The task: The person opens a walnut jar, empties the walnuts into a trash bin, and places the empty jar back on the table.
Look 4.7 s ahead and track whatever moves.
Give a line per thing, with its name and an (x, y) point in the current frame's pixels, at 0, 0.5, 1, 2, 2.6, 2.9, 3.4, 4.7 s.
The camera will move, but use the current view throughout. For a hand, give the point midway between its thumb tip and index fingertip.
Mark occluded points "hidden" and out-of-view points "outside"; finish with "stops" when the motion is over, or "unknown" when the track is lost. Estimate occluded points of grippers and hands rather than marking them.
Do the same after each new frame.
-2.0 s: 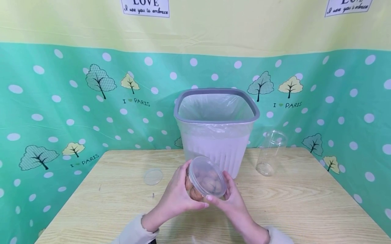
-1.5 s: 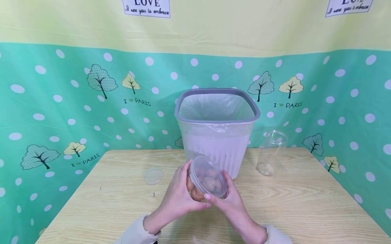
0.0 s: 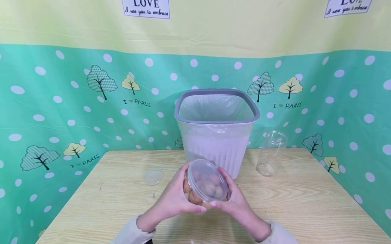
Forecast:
clear plastic walnut jar: (199, 189) (200, 193) (201, 196) (202, 199) (198, 188) (198, 187) (200, 189) (197, 196)
large translucent jar lid: (207, 180) (208, 185) (209, 188) (209, 190) (205, 181) (204, 179) (207, 182) (205, 189)
bunch of walnuts: (200, 190) (202, 193) (202, 196) (203, 199) (198, 189) (198, 188) (200, 190) (198, 197)

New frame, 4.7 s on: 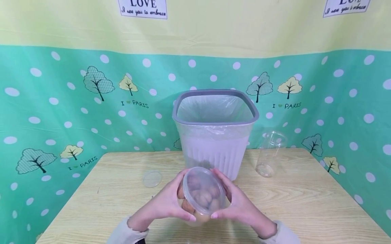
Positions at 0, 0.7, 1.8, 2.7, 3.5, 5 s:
clear plastic walnut jar: (195, 199) (196, 210) (197, 191) (199, 191) (199, 191) (196, 206)
large translucent jar lid: (204, 191) (204, 201) (205, 184) (206, 183) (207, 184) (204, 198)
bunch of walnuts: (197, 200) (199, 210) (198, 192) (199, 192) (200, 192) (197, 207)
right hand: (211, 192) (214, 200) (213, 189) (212, 189) (212, 189) (212, 197)

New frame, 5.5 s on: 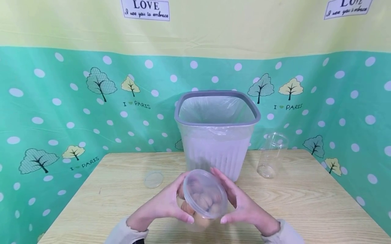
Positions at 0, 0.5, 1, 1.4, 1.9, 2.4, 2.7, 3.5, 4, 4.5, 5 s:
clear plastic walnut jar: (197, 202) (198, 190) (202, 194) (202, 193) (201, 195) (201, 201) (200, 198) (193, 195) (188, 192) (186, 189) (185, 188)
large translucent jar lid: (205, 194) (205, 182) (210, 187) (210, 187) (210, 189) (212, 187) (218, 182) (235, 185) (238, 190) (237, 201) (237, 204)
bunch of walnuts: (198, 203) (199, 191) (202, 194) (202, 195) (201, 197) (201, 203) (200, 199) (192, 196) (188, 194) (186, 191) (185, 189)
left hand: (193, 196) (196, 188) (200, 193) (201, 192) (199, 192) (199, 195) (196, 195) (185, 195) (180, 192) (178, 189) (176, 187)
right hand: (216, 193) (214, 188) (214, 190) (215, 189) (217, 189) (218, 185) (224, 183) (241, 188) (244, 191) (243, 199) (242, 203)

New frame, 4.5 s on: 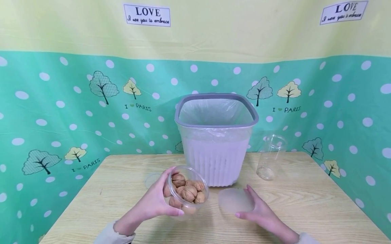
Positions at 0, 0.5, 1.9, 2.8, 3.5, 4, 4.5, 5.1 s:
clear plastic walnut jar: (186, 190) (184, 188) (184, 187) (175, 176) (167, 165) (161, 155) (156, 142) (147, 116)
large translucent jar lid: (236, 201) (236, 205) (235, 211) stops
bunch of walnuts: (185, 192) (184, 190) (183, 188) (176, 178) (168, 166) (162, 156) (157, 143) (148, 119)
left hand: (178, 190) (176, 187) (175, 186) (168, 176) (160, 164) (153, 152) (147, 138) (138, 112)
right hand: (242, 200) (241, 204) (237, 213) (243, 194) (257, 153) (259, 124) (255, 111) (249, 109)

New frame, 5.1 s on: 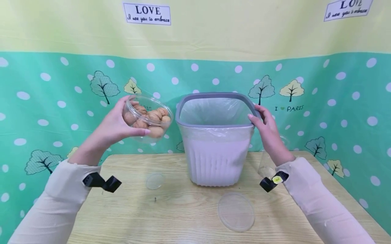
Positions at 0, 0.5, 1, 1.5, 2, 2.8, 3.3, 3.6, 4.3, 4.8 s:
clear plastic walnut jar: (147, 117) (157, 100) (168, 94) (177, 91) (182, 91) (189, 90) (193, 91) (194, 93) (194, 96) (197, 95)
bunch of walnuts: (148, 119) (158, 103) (169, 98) (177, 95) (183, 95) (189, 95) (193, 97) (195, 98) (196, 102) (201, 102)
left hand: (139, 112) (149, 93) (161, 88) (170, 85) (178, 86) (185, 88) (189, 89) (192, 91) (194, 96) (197, 95)

